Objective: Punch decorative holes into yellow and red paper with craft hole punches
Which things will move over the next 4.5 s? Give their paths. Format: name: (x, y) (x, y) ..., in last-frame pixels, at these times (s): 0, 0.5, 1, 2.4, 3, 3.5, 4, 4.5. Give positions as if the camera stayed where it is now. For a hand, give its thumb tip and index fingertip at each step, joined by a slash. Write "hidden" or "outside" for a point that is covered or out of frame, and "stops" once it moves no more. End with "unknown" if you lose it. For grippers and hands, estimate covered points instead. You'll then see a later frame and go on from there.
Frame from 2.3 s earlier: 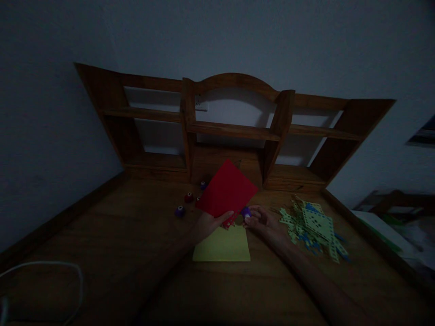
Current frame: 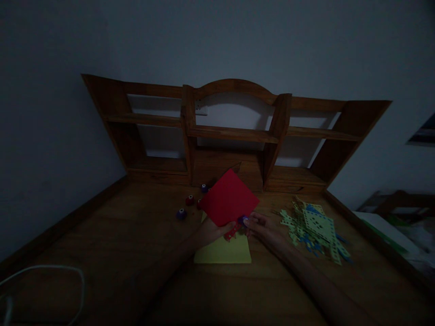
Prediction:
red paper sheet: (229, 198) (231, 200) (233, 202) (218, 192) (220, 195) (222, 198) stops
purple craft punch: (243, 220) (245, 221) (248, 223) (252, 216) (256, 215) (245, 229) (246, 231) hidden
right hand: (246, 222)/(243, 220) (245, 225)/(242, 218) (245, 227)/(244, 220) (255, 209)/(249, 217) (261, 207)/(252, 219) (247, 219)/(244, 229) (246, 223)/(245, 230) (248, 220)/(248, 224)

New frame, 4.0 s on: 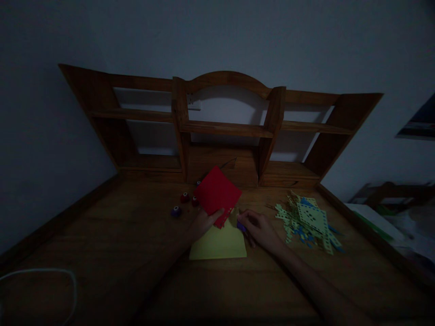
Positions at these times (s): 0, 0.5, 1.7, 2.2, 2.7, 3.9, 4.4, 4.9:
red paper sheet: (217, 194) (218, 194) (218, 194) (217, 194) (217, 194) (217, 194) (195, 184) (186, 183)
purple craft punch: (241, 226) hidden (255, 206) (260, 203) (255, 207) (252, 206) stops
right hand: (241, 218)/(240, 225) (243, 215)/(244, 219) (252, 206)/(251, 208) (257, 202)/(255, 203) (251, 207)/(250, 205) (251, 207)/(252, 204) (258, 201)/(258, 194) (257, 202)/(255, 195)

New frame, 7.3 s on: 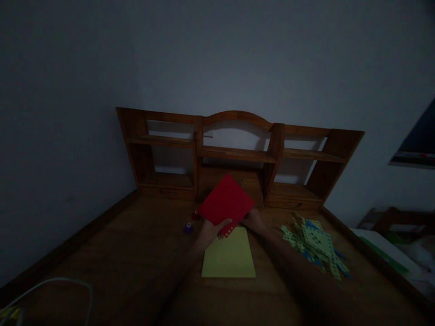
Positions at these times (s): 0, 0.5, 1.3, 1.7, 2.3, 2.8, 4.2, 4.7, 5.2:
red paper sheet: (223, 202) (231, 207) (224, 205) (227, 205) (229, 206) (233, 204) (233, 204) (236, 208) (236, 211)
green craft punch: hidden hidden (260, 219) (259, 223) (251, 230) (250, 230) (248, 231) stops

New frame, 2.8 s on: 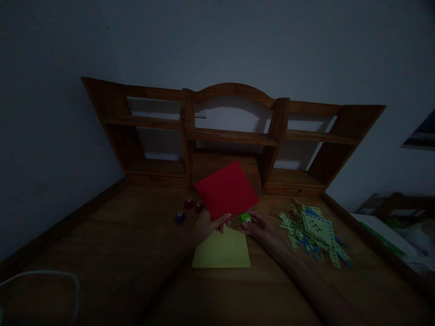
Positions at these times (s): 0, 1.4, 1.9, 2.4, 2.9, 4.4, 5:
red paper sheet: (227, 191) (228, 192) (231, 195) (231, 199) stops
left hand: (230, 214)/(227, 223) (229, 215)/(226, 225) (232, 219)/(229, 227) (235, 223)/(230, 226) stops
right hand: (247, 226)/(245, 214) (244, 230)/(243, 215) (245, 228)/(243, 218) (244, 227)/(243, 221) (243, 228)/(242, 222) (244, 225)/(248, 230) (243, 226)/(247, 231)

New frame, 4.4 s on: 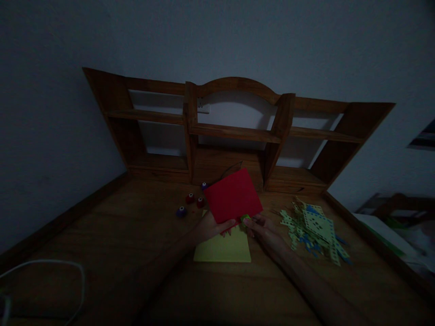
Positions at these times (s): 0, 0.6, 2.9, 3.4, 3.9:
right hand: (245, 221)/(249, 226) (244, 222)/(249, 227) (242, 225)/(242, 217) stops

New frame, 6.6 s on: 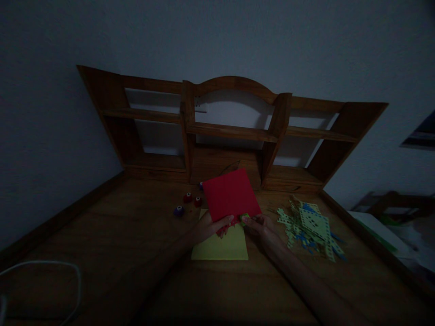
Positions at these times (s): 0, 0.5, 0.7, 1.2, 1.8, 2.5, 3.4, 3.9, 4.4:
red paper sheet: (231, 196) (231, 195) (228, 191) (220, 186) (217, 186) stops
green craft punch: (245, 219) (244, 218) (241, 218) (245, 214) (254, 211) (253, 212) (252, 215) (254, 218) (255, 218)
left hand: (233, 217)/(229, 226) (232, 215)/(230, 225) (230, 211)/(227, 223) (225, 204)/(224, 215) (223, 204)/(223, 214) (224, 203)/(223, 214) (221, 202)/(220, 216) stops
right hand: (245, 219)/(245, 222) (244, 218)/(243, 218) (241, 221)/(241, 217) (251, 207)/(243, 216) (260, 202)/(249, 211) (256, 205)/(245, 215) (254, 209)/(250, 211) stops

